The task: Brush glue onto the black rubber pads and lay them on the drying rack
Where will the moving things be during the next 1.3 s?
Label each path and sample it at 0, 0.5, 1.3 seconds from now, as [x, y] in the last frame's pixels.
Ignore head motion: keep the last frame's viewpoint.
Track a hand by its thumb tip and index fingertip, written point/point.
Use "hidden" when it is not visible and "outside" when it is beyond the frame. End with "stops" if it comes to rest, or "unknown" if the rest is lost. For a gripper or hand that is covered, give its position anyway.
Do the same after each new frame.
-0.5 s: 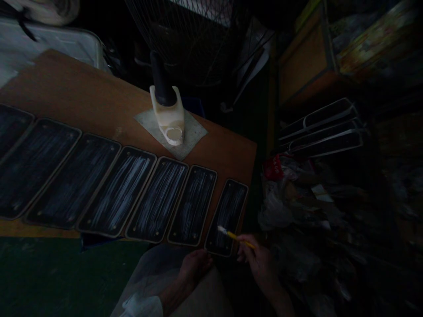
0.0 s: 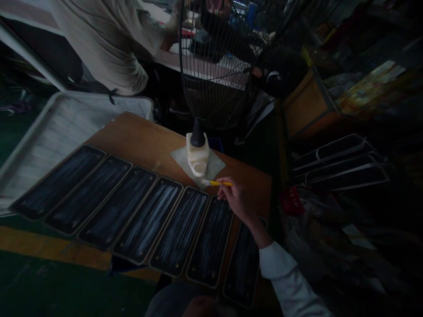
yellow-handled glue brush: [217, 183] [203, 167] [211, 165]
right hand: [221, 184]/[217, 182] [203, 168]/[199, 167] [253, 285]/[262, 273]

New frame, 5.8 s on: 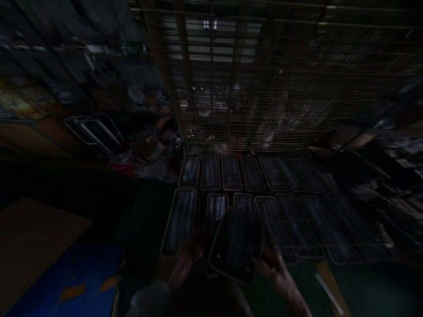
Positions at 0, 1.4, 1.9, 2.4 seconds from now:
left hand: [206, 230]/[210, 226] [207, 224]/[199, 213] unknown

